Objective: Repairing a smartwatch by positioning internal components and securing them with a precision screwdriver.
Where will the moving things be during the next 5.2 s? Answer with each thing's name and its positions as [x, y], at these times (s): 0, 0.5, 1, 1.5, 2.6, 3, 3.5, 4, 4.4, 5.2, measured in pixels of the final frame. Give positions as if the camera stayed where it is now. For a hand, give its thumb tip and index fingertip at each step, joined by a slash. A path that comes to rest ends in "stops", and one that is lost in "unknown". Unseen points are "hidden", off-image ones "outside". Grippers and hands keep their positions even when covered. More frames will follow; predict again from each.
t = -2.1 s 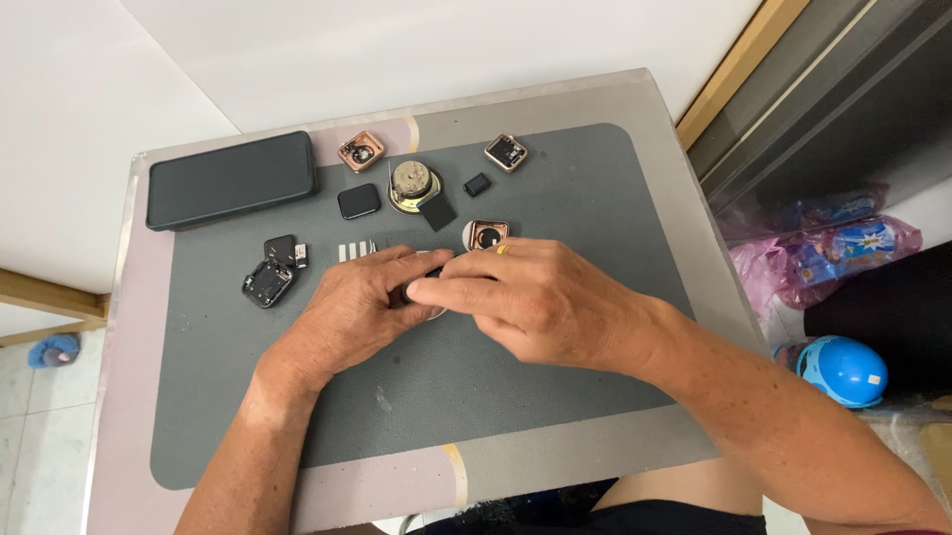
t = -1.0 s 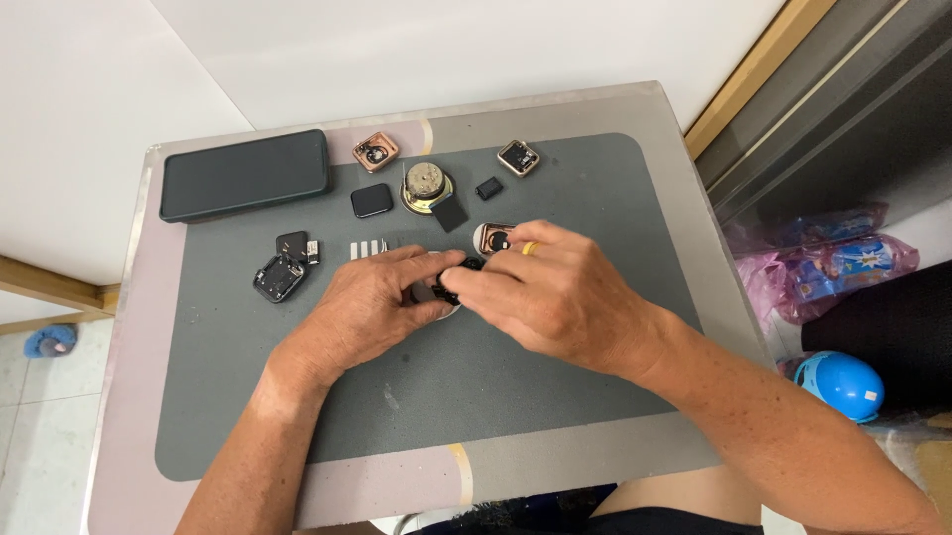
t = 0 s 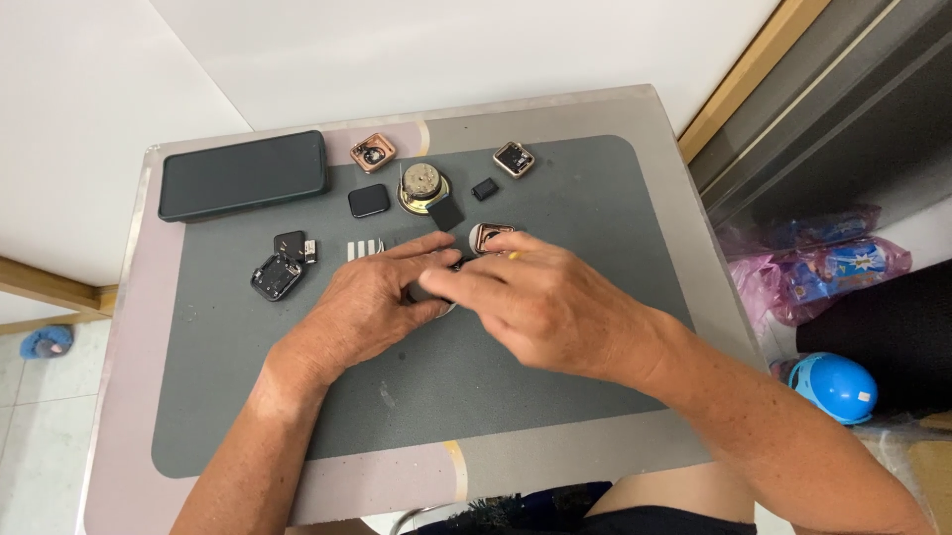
right hand: [475, 281]/[432, 276] [477, 276]/[440, 279] [468, 288]/[433, 288] [475, 285]/[439, 288] [477, 278]/[435, 281] [460, 294]/[430, 295] [477, 297]/[430, 263] [467, 288]/[436, 284] [493, 286]/[438, 291] [475, 286]/[434, 290]

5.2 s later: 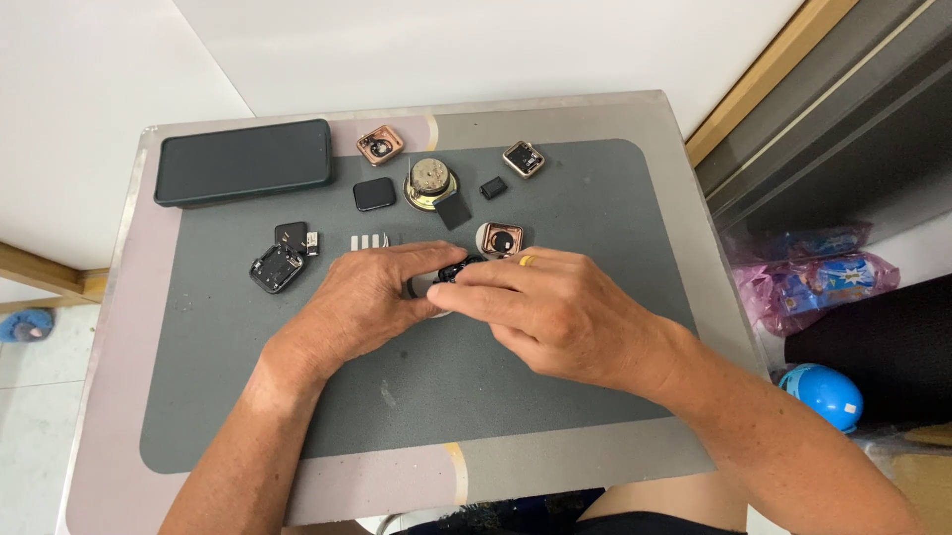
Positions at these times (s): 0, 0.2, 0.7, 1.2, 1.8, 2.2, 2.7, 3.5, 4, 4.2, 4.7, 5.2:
right hand: [485, 287]/[444, 290] [477, 281]/[459, 273] [489, 271]/[445, 266] [477, 291]/[439, 284] [478, 289]/[447, 278] [487, 288]/[446, 289] [491, 290]/[445, 294] [469, 300]/[429, 294] [474, 285]/[427, 293] [460, 289]/[432, 288] [482, 283]/[430, 294] [464, 296]/[433, 294]

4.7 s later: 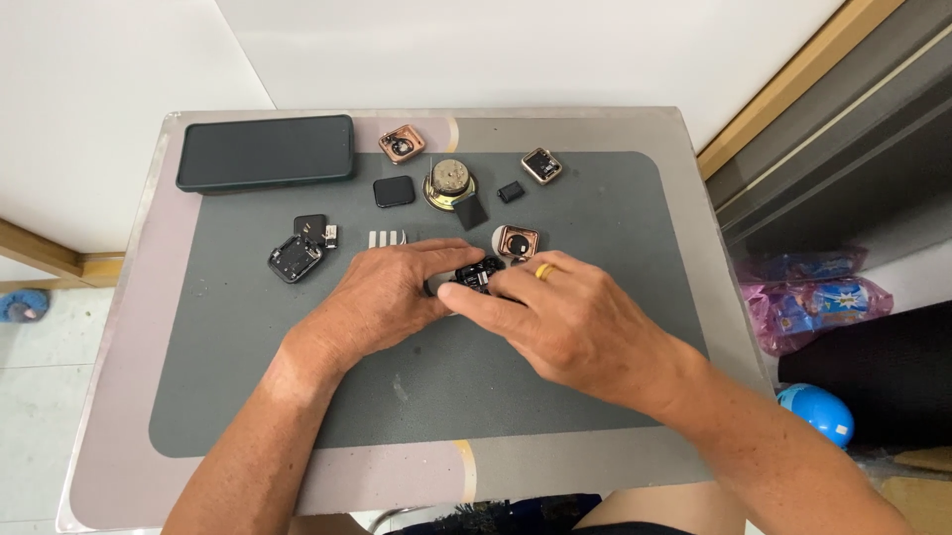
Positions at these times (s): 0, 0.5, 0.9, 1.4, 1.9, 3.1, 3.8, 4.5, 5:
right hand: [506, 282]/[455, 291] [487, 295]/[458, 291] [486, 291]/[472, 282] [509, 299]/[460, 291] [497, 307]/[454, 287] [500, 306]/[457, 284] [496, 309]/[449, 289] [493, 294]/[461, 290] [499, 292]/[468, 282]

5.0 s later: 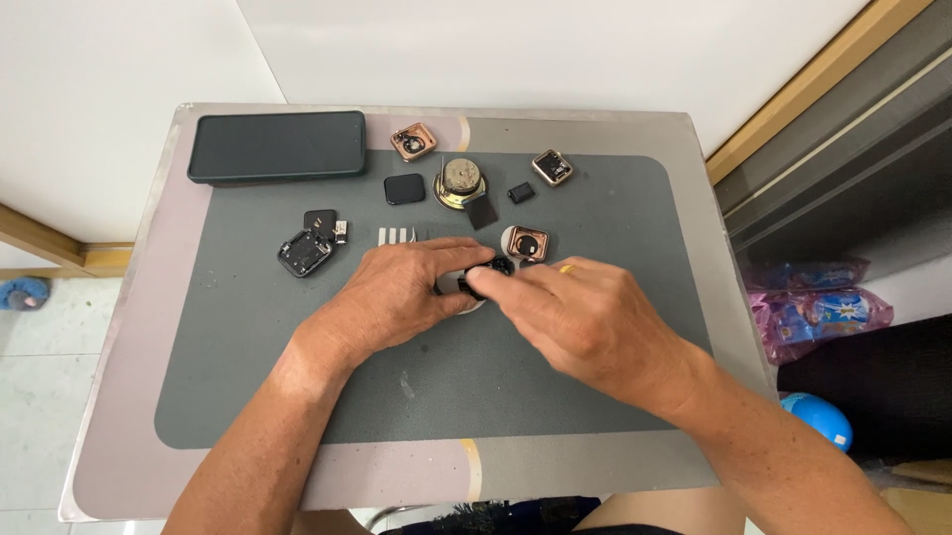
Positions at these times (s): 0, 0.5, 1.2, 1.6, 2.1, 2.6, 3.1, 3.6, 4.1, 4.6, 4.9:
right hand: [509, 292]/[479, 281] [507, 295]/[471, 291] [504, 300]/[467, 297] [502, 298]/[481, 283] [526, 287]/[476, 286] [504, 292]/[479, 279] [513, 286]/[481, 280] [528, 293]/[474, 273] [513, 289]/[479, 282] [521, 287]/[472, 281] [522, 290]/[469, 284]

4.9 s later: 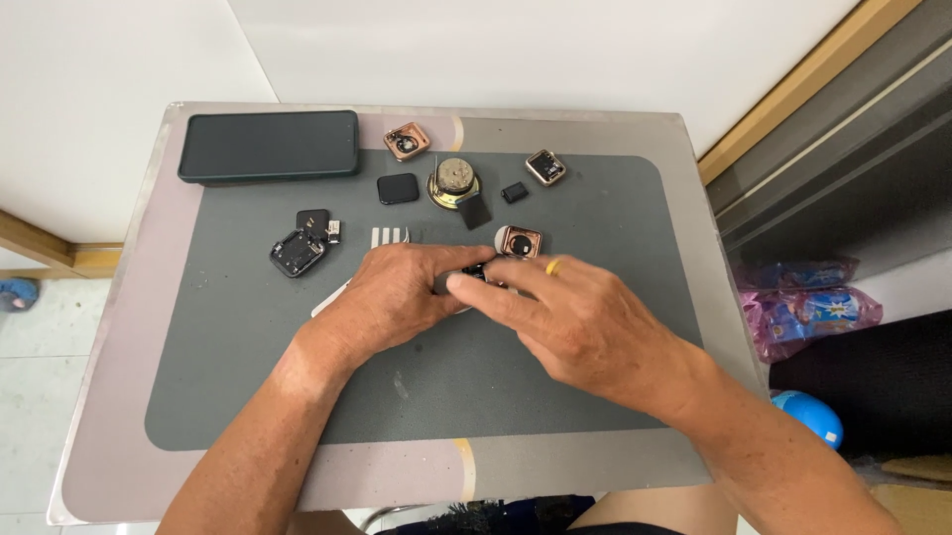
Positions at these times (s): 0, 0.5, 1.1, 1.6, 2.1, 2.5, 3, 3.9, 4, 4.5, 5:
black open smartwatch body: [474, 275] [481, 275] [481, 272] [479, 274] [475, 280] [462, 289] [471, 273] [471, 280] [472, 279] [455, 298] [457, 296]
left hand: [470, 295]/[491, 252] [469, 297]/[489, 253] [464, 284]/[477, 251] [456, 288]/[470, 240] [461, 307]/[473, 251] [456, 309]/[474, 268] [450, 312]/[475, 262] [439, 317]/[462, 261] [440, 317]/[464, 261] [433, 324]/[468, 272] [441, 321]/[473, 274]
right hand: [517, 290]/[464, 285] [496, 291]/[476, 279] [514, 293]/[519, 304] [520, 287]/[496, 271] [515, 279]/[489, 251] [503, 272]/[468, 247] [509, 273]/[478, 257] [518, 279]/[495, 268] [513, 285]/[495, 278] [510, 300]/[520, 318] [501, 307]/[482, 306]

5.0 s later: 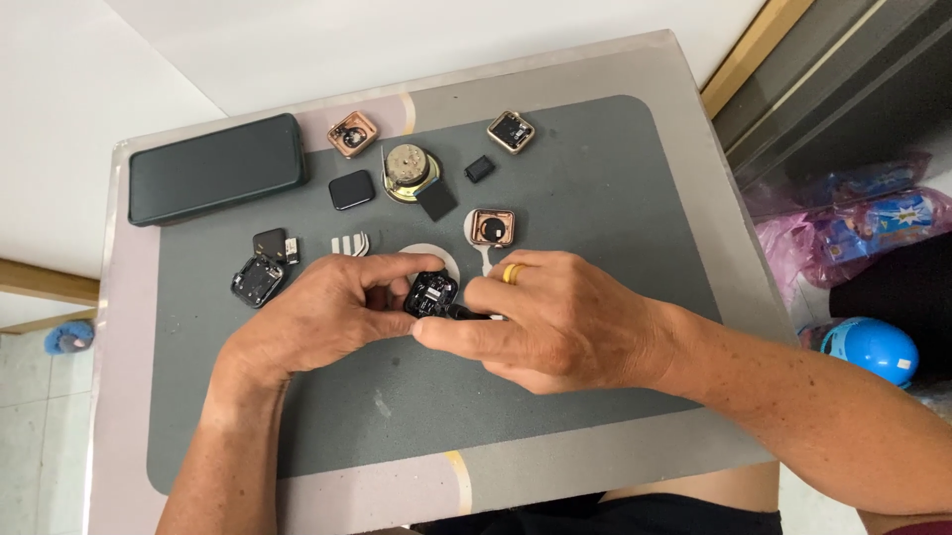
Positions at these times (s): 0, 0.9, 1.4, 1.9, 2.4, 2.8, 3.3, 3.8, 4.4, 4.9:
right hand: [462, 313]/[430, 322] [448, 313]/[422, 308] [446, 330]/[420, 329] [458, 316]/[423, 322] [455, 321]/[423, 323] [455, 317]/[429, 312] [457, 310]/[420, 315] [450, 313]/[438, 300] [464, 301]/[422, 302] [456, 315]/[429, 303]

